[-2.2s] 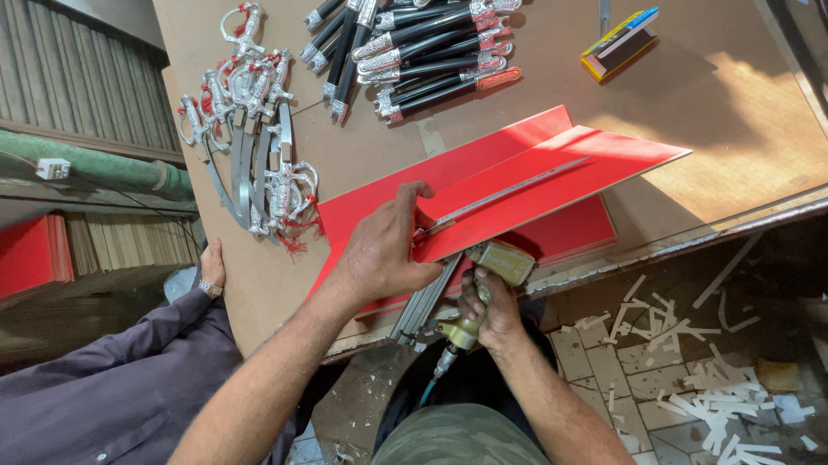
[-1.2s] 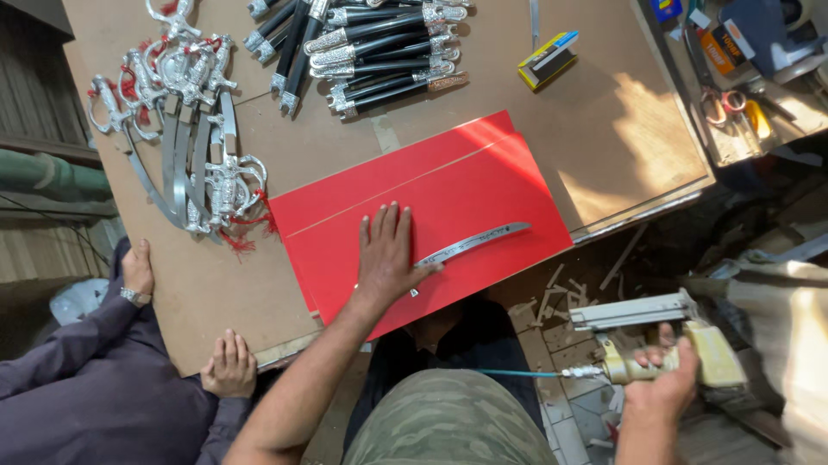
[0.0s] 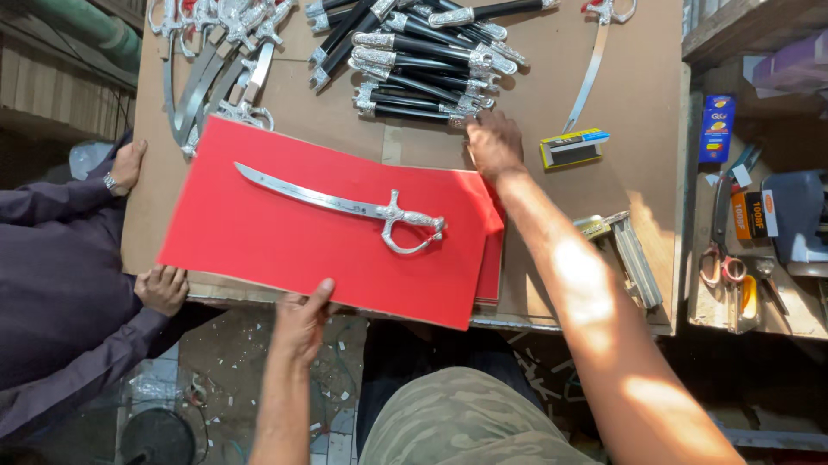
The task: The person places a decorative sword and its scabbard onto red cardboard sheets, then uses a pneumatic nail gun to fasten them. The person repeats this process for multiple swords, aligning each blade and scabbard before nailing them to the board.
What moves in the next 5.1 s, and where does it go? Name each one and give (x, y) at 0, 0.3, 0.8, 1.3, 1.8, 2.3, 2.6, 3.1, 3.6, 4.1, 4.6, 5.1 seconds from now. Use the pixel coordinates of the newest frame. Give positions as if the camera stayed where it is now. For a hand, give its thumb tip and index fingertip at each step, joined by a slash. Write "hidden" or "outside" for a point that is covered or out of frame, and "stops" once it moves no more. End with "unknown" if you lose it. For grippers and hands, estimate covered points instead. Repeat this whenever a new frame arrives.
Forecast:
red cardboard sheet: (326, 222) (380, 233) (370, 233) stops
silver decorative sword: (356, 208) (388, 215) (381, 217) stops
black scabbard with silver ends: (417, 115) (409, 112) (374, 265) (348, 262) (331, 262) (250, 300) (256, 326) (256, 330) (350, 263) (356, 256) stops
left hand: (328, 281)/(326, 267) (371, 289)/(379, 306) (342, 282)/(358, 257) (304, 273)/(288, 231) (283, 258)/(275, 232) (159, 209)/(184, 197) (161, 195)/(201, 255) (161, 218)/(198, 260) (311, 269)/(312, 250) (305, 259)/(304, 234) (304, 259)/(302, 235) (265, 255)/(243, 231)
right hand: (469, 121)/(462, 109) (465, 140)/(465, 133) (415, 285)/(430, 254) (411, 282)/(424, 262) (406, 291)/(409, 284) (299, 372)/(315, 329) (313, 395)/(317, 361) (303, 396)/(303, 370) (377, 276)/(376, 252) (418, 277)/(426, 268) (417, 274)/(423, 267) (468, 291)/(496, 278)

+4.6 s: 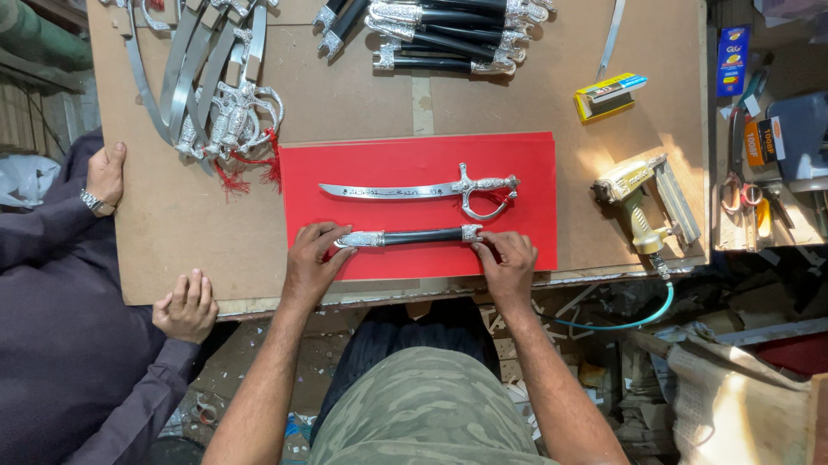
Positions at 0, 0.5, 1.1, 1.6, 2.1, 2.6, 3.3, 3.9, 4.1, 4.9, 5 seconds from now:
pneumatic nail gun: (646, 205) (646, 205) (646, 205) (646, 205) (648, 202) (626, 286) (465, 275) (449, 283) (448, 281) (439, 290) (445, 300)
red cardboard sheet: (420, 211) (420, 211) (433, 233) (447, 240) (469, 256) (500, 233) (520, 233) (522, 235) (522, 237) (519, 241) (511, 247)
silver decorative sword: (431, 191) (431, 191) (441, 211) (463, 228) (463, 228) (486, 198) (492, 199) (497, 202) (497, 203) (495, 206) (487, 211)
black scabbard with silver ends: (410, 236) (408, 236) (423, 262) (448, 281) (455, 280) (483, 223) (482, 222) (483, 229) (482, 231) (479, 235) (477, 242)
left hand: (358, 249)/(352, 223) (313, 252)/(284, 229) (334, 292)/(299, 277) (456, 331)/(431, 290) (461, 302)/(472, 274) (465, 264)/(477, 215) (466, 261)/(477, 214) (474, 270)/(482, 222) (477, 273)/(486, 223) (478, 276)/(484, 230) (476, 288)/(480, 243)
right hand: (476, 244)/(480, 236) (527, 254)/(556, 236) (546, 275)/(561, 264) (560, 287)/(577, 272) (630, 239)/(663, 189) (632, 277)/(658, 262) (505, 273)/(499, 270) (488, 284)/(482, 279) (487, 281)/(481, 276) (478, 289)/(470, 282) (482, 298)/(471, 288)

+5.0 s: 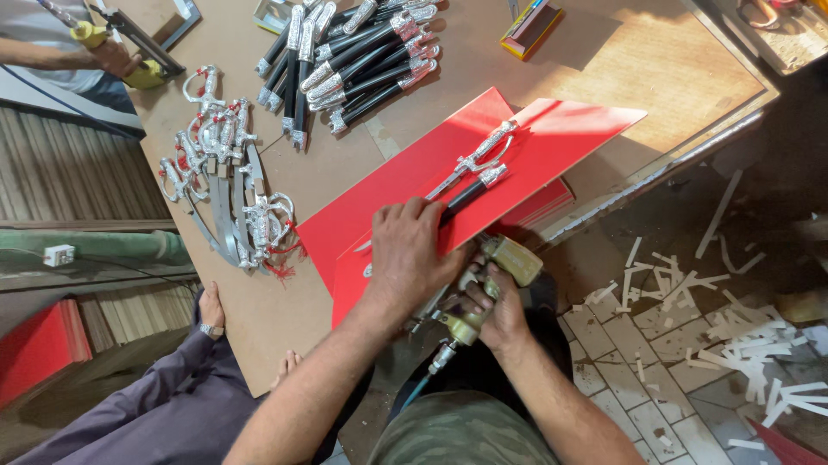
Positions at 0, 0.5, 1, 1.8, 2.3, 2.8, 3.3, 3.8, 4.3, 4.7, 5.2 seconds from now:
pneumatic nail gun: (479, 284) (592, 327) (453, 276) (434, 295) (426, 300) (603, 302) (718, 136) (637, 98) (627, 109) stops
red cardboard sheet: (479, 200) (455, 226) (462, 179) (455, 182) (457, 189) (436, 219) (437, 217) (350, 338) outside stops
silver decorative sword: (446, 183) (456, 210) (447, 172) (443, 173) (445, 176) (446, 197) (439, 190) (332, 310) hidden hidden hidden
black scabbard with silver ends: (446, 213) (461, 257) (448, 190) (449, 190) (450, 193) (446, 243) (436, 241) (345, 375) hidden hidden hidden
silver sword with red tassel: (259, 187) (259, 187) (259, 187) (259, 187) (259, 187) (259, 187) (259, 187) (259, 187) (259, 187) (258, 198) (292, 231)
left hand: (459, 252)/(440, 211) (440, 318)/(438, 270) (403, 268)/(406, 211) (405, 268)/(407, 213) (404, 270)/(407, 214) (440, 334)/(420, 308) (449, 259)/(458, 251) (371, 409)/(370, 394) (349, 307)/(338, 300) (249, 207)/(222, 207) (258, 268)/(220, 238)
right hand: (492, 261)/(480, 258) (611, 312)/(606, 305) (468, 250)/(459, 243) (446, 275)/(441, 271) (438, 277)/(431, 275) (627, 287)/(623, 290) (693, 159)/(721, 102) (553, 135)/(541, 102) (352, 174)/(341, 158) (396, 217)/(388, 202) (454, 200)/(453, 177)

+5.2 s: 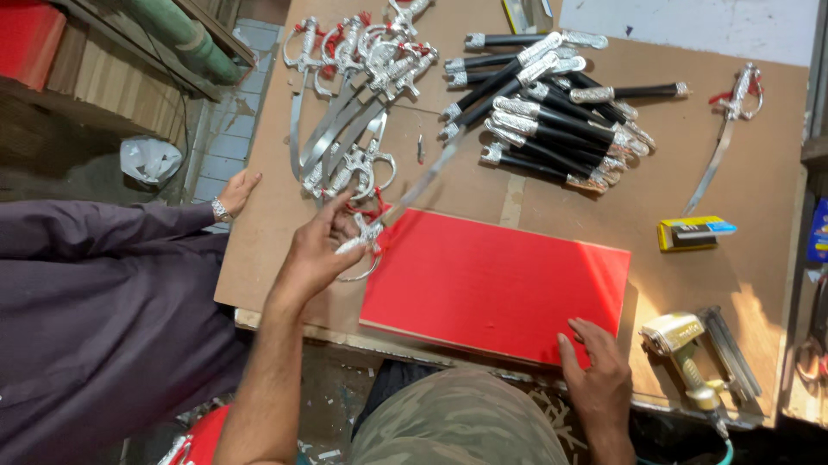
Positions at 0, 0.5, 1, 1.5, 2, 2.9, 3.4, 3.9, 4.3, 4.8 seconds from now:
silver sword with red tassel: (392, 212) (481, 307) (480, 304) (487, 323) (485, 296) (443, 323) (455, 290) (529, 369) (589, 413) (599, 385)
small metal piece: (419, 149) (419, 149) (419, 149) (419, 149) (419, 149) (430, 204) (410, 162) stops
left hand: (365, 247)/(353, 189) (447, 314)/(471, 303) (429, 313)/(419, 301) (422, 329)/(422, 317) (414, 292)/(414, 284) (371, 292)/(379, 297) (376, 266)/(386, 274) (458, 299)/(482, 295) (487, 326)/(504, 325) (576, 404)/(582, 337)
right hand: (561, 338)/(574, 319) (555, 324)/(548, 304) (571, 334)/(578, 324) (587, 339)/(593, 335) (581, 325)/(588, 318) (422, 199)/(432, 192) (455, 302)/(459, 276) (541, 383)/(537, 350) (608, 442)/(612, 405) (608, 415)/(628, 398)

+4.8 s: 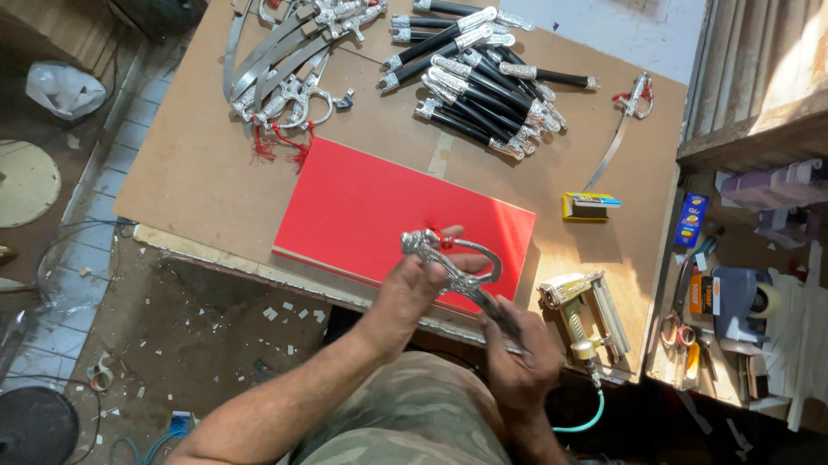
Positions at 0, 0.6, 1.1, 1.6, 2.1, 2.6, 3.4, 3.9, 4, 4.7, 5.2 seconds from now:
red cardboard sheet: (405, 226) (405, 226) (405, 226) (405, 226) (405, 226) (405, 226) (405, 226) (405, 226) (405, 226) (411, 237) (412, 268)
silver sword with red tassel: (485, 301) (375, 434) outside outside (370, 304) (404, 254) (407, 255) (407, 253) (407, 252) (405, 256) (406, 290)
left hand: (443, 261)/(464, 226) (465, 405)/(436, 379) outside/(467, 462) outside/(484, 462) (357, 240)/(359, 245) (361, 220)/(372, 233) (339, 246)/(338, 221) (341, 236)/(340, 218) (341, 236)/(341, 216) (297, 236)/(288, 219) (301, 280)/(286, 254)
right hand: (487, 319)/(503, 299) (473, 394)/(454, 344) (487, 457)/(474, 441) (486, 444)/(479, 437) (474, 366)/(490, 312) (469, 284)/(473, 275) (490, 300)/(500, 295) (488, 294)/(493, 294) (488, 293)/(493, 294) (506, 321)/(515, 313) (500, 341)/(513, 334)

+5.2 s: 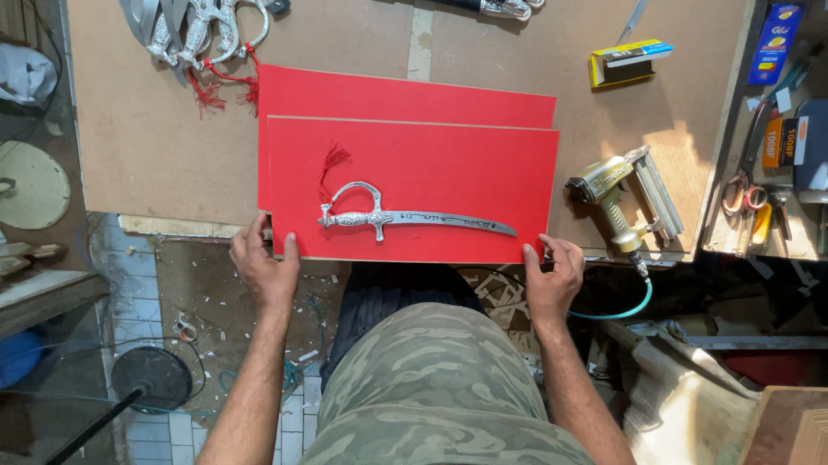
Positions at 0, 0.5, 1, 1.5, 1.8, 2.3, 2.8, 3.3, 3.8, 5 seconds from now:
pneumatic nail gun: (624, 200) (624, 200) (624, 200) (624, 200) (624, 200) (624, 200) (624, 200) (627, 197) (499, 265) (400, 223)
red cardboard sheet: (411, 190) (412, 191) (412, 191) (412, 191) (412, 191) (412, 191) (412, 191) (428, 193) (463, 175) (482, 170)
silver sword with red tassel: (410, 217) (407, 215) (406, 213) (407, 213) (407, 214) (409, 214) (409, 213) (418, 198) (436, 158) (438, 155)
left hand: (294, 233)/(266, 210) (331, 226)/(317, 199) (332, 223)/(314, 195) (394, 252)/(406, 220) (395, 243)/(410, 217) (398, 242)/(411, 216) (396, 243)/(409, 217) (392, 252)/(417, 183) (394, 201)/(418, 108) (396, 191)/(424, 97)
right hand: (527, 249)/(541, 237) (509, 237)/(515, 229) (508, 233)/(514, 227) (507, 233)/(513, 225) (507, 235)/(513, 227) (507, 233)/(513, 225) (508, 234)/(520, 222) (605, 213)/(631, 152) (506, 264)/(525, 237) (420, 210)/(419, 201)

